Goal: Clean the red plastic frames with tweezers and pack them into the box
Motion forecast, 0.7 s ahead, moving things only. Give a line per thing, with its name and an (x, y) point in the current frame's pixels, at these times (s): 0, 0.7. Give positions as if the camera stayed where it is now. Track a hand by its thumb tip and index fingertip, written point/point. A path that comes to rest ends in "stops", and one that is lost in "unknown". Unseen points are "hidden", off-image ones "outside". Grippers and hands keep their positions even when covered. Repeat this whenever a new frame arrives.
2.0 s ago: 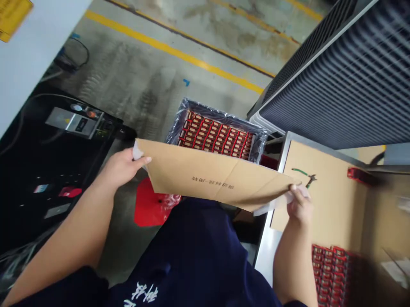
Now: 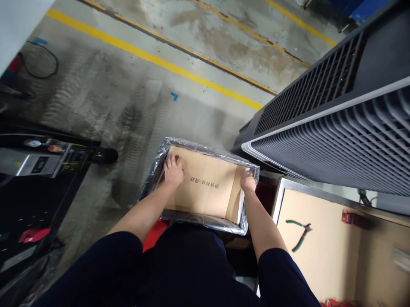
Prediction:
right hand: (240, 176)/(244, 174) (230, 180)/(235, 176)

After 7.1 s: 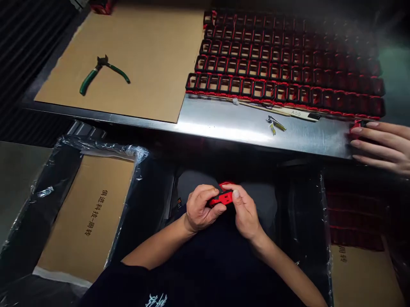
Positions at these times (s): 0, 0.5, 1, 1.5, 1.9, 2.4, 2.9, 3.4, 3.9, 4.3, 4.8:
red and black plastic frame: (222, 198) (235, 198) (235, 198) (236, 201) (234, 199) (235, 201) (237, 203) (238, 202) (234, 203) stops
red and black plastic frame: hidden hidden hidden hidden hidden hidden hidden (210, 220) (219, 207) stops
left hand: (225, 209)/(219, 193) (229, 208)/(232, 197) (231, 210)/(234, 202) (228, 208)/(233, 200) (227, 205)/(231, 198) (228, 208)/(232, 200) (228, 211)/(233, 203) (219, 212)/(231, 199) (237, 220)/(235, 189) (234, 222)/(238, 186) (231, 218)/(241, 187)
right hand: (234, 192)/(222, 189) (245, 187)/(235, 184) (257, 185)/(245, 185) (244, 204)/(239, 207) (244, 206)/(239, 202) (243, 202)/(237, 214) (239, 207)/(235, 210) (237, 211)/(229, 208) (235, 214)/(230, 215) (235, 213)/(229, 214) (236, 211)/(228, 211)

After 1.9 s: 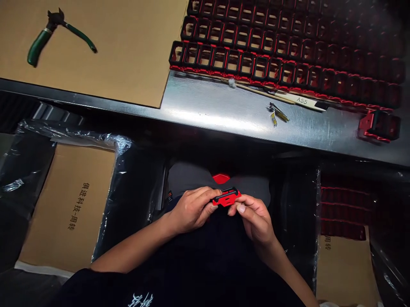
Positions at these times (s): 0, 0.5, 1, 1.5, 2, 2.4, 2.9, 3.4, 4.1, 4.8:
red and black plastic frame: hidden hidden hidden (200, 219) (209, 205) (210, 207) (211, 208) (210, 209) (197, 213) (197, 218)
left hand: (218, 205)/(223, 197) (219, 208)/(224, 198) (219, 210)/(225, 202) (210, 210)/(223, 196) (229, 220)/(228, 186) (225, 221)/(231, 183) (222, 217)/(235, 185) (221, 222)/(231, 186) (211, 194)/(222, 176) (220, 209)/(225, 194)
right hand: (237, 206)/(231, 201) (236, 201)/(229, 214) (231, 207)/(226, 210) (229, 210)/(221, 209) (227, 213)/(221, 215) (226, 212)/(220, 214) (228, 211)/(219, 211) (238, 204)/(230, 201) (236, 207)/(231, 216) (227, 213)/(220, 212)

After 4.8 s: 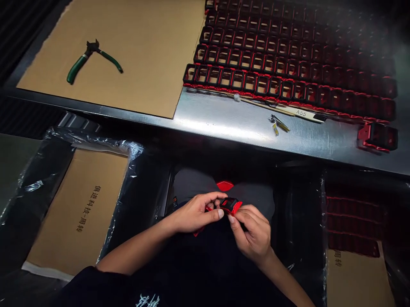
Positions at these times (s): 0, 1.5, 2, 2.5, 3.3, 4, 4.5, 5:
red and black plastic frame: (231, 206) (228, 210) (227, 210) (225, 208) (223, 207) (229, 213) (230, 213) (227, 214)
red and black plastic frame: (202, 222) (212, 215) (212, 214) (210, 211) (208, 210) (212, 215) (214, 214) (211, 214)
small metal tweezers: (278, 125) (278, 125) (278, 125) (278, 125) (272, 175) (243, 226) (242, 224) (237, 228)
left hand: (225, 213)/(230, 200) (225, 227)/(232, 188) (227, 228)/(233, 191) (226, 226)/(230, 188) (227, 231)/(225, 185) (231, 242)/(234, 192) (231, 239)/(235, 191) (228, 240)/(233, 193)
right hand: (231, 217)/(225, 216) (235, 208)/(231, 211) (234, 211)/(232, 212) (233, 208)/(229, 209) (274, 179)/(275, 169) (240, 233)/(235, 234) (239, 231)/(234, 231) (235, 234)/(227, 233)

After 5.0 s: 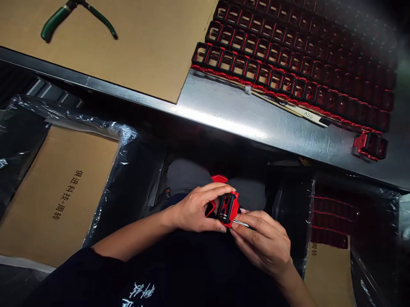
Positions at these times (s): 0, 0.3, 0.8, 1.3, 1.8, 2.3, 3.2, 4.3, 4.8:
red and black plastic frame: (228, 209) (228, 208) (211, 193) (226, 203) (227, 207) (230, 212) (228, 205) (223, 198) (225, 205)
red and black plastic frame: (211, 208) (212, 207) (197, 221) (211, 206) (211, 210) (212, 213) (210, 217) (202, 221) (203, 229)
small metal tweezers: (242, 223) (239, 222) (287, 130) (286, 123) stops
left hand: (227, 234)/(236, 189) (228, 235)/(236, 189) (203, 219)/(219, 175) (221, 218)/(231, 185) (221, 223)/(233, 190) (225, 232)/(233, 185) (230, 229)/(231, 192) (215, 196)/(235, 205) (217, 197)/(234, 229)
right hand: (236, 229)/(230, 228) (235, 229)/(231, 232) (281, 133)/(290, 126) (242, 207)/(231, 201) (235, 210)/(229, 202) (236, 214)/(226, 209) (226, 214)/(220, 214) (233, 213)/(241, 194) (225, 218)/(230, 200)

